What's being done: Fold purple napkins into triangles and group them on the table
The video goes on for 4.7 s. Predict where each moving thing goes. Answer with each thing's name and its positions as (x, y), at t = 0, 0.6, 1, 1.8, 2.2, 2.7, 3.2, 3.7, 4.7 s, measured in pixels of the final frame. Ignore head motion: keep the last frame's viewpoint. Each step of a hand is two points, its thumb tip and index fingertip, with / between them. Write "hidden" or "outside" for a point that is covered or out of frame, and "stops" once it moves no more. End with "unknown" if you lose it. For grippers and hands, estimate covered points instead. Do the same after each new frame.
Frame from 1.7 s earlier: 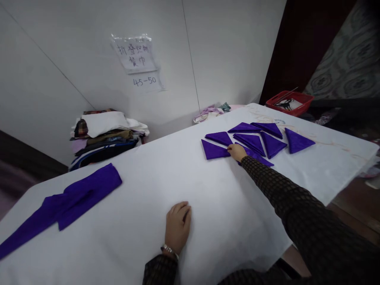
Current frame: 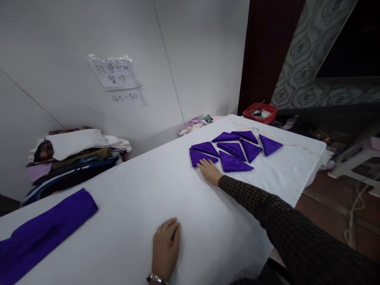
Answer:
purple napkin folded into a triangle: (200, 158) (201, 159) (201, 159) (201, 159) (199, 158) (199, 157) (194, 173) (201, 209) (221, 209)
left hand: (178, 229)/(180, 225) (175, 245)/(177, 233) outside outside/(111, 278) outside/(109, 279) outside/(107, 281) (113, 282)/(113, 273) (183, 205)/(197, 202) (201, 204)/(203, 193)
right hand: (203, 172)/(197, 165) (196, 270)/(184, 266) (185, 246)/(175, 241) (200, 183)/(193, 176) (205, 163)/(199, 158) (202, 161)/(198, 158) (202, 176)/(194, 173) (215, 211)/(201, 207) (232, 200)/(225, 198)

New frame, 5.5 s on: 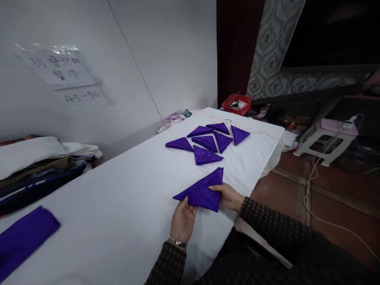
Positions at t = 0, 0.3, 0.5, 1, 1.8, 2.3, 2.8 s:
purple napkin folded into a triangle: (204, 192) (202, 181) (196, 164) (184, 128) (169, 129) (159, 149) (162, 160)
left hand: (189, 197)/(189, 190) (185, 189)/(184, 186) (176, 184)/(172, 180) (176, 197)/(177, 189) (173, 169)/(171, 164) (153, 150)/(155, 148) (161, 153)/(165, 152)
right hand: (209, 189)/(206, 185) (206, 179)/(204, 175) (201, 161)/(201, 158) (186, 127)/(186, 125) (172, 129)/(173, 127) (166, 150)/(167, 146) (167, 156)/(162, 153)

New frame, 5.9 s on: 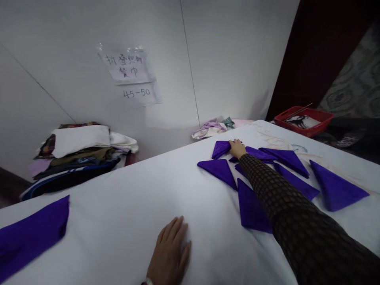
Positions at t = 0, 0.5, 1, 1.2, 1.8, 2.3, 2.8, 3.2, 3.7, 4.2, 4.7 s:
right hand: (232, 148)/(229, 142) (236, 143)/(234, 144) (235, 147)/(231, 140) (223, 156)/(216, 150) (239, 148)/(236, 141) (240, 145)/(237, 145) (248, 143)/(247, 141) (236, 149)/(235, 146) (222, 154)/(216, 150) unknown

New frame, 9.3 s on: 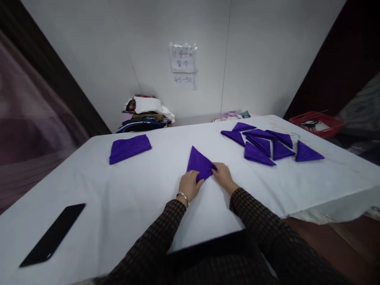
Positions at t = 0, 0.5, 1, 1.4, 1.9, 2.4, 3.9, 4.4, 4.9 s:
purple patterned square napkin: (199, 165) (205, 159) (191, 166) (191, 172) (203, 174) (195, 172) (195, 166) (190, 173) (193, 181)
left hand: (202, 179)/(200, 174) (195, 172)/(196, 175) (168, 170)/(169, 175) (173, 169)/(169, 181) (195, 175)/(190, 183) (183, 171)/(183, 178) (163, 154)/(161, 163) (162, 187)/(161, 197) (138, 195)/(133, 195)
right hand: (213, 170)/(210, 164) (211, 166)/(208, 164) (215, 165)/(212, 163) (214, 166)/(212, 164) (192, 180)/(191, 173) (202, 170)/(204, 176) (225, 149)/(225, 155) (231, 171)/(228, 182) (237, 179)/(234, 189)

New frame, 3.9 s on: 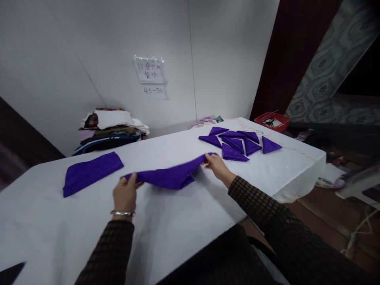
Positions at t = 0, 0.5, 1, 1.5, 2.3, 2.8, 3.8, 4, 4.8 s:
purple patterned square napkin: (172, 176) (170, 185) (177, 189) (185, 190) (182, 195) (184, 194) (183, 212) (178, 206) (183, 208)
left hand: (138, 170)/(136, 181) (141, 209)/(141, 221) (109, 228)/(103, 230) (168, 224)/(169, 216) (171, 226)/(172, 219) (170, 218)/(172, 220) (135, 173)/(135, 179) (129, 164)/(126, 165) (134, 227)/(129, 220)
right hand: (203, 153)/(205, 159) (212, 174)/(212, 185) (219, 181)/(218, 191) (225, 182)/(225, 191) (228, 179)/(228, 188) (230, 182)/(233, 190) (240, 178)/(242, 184) (238, 180)/(239, 184) (191, 181)/(187, 175)

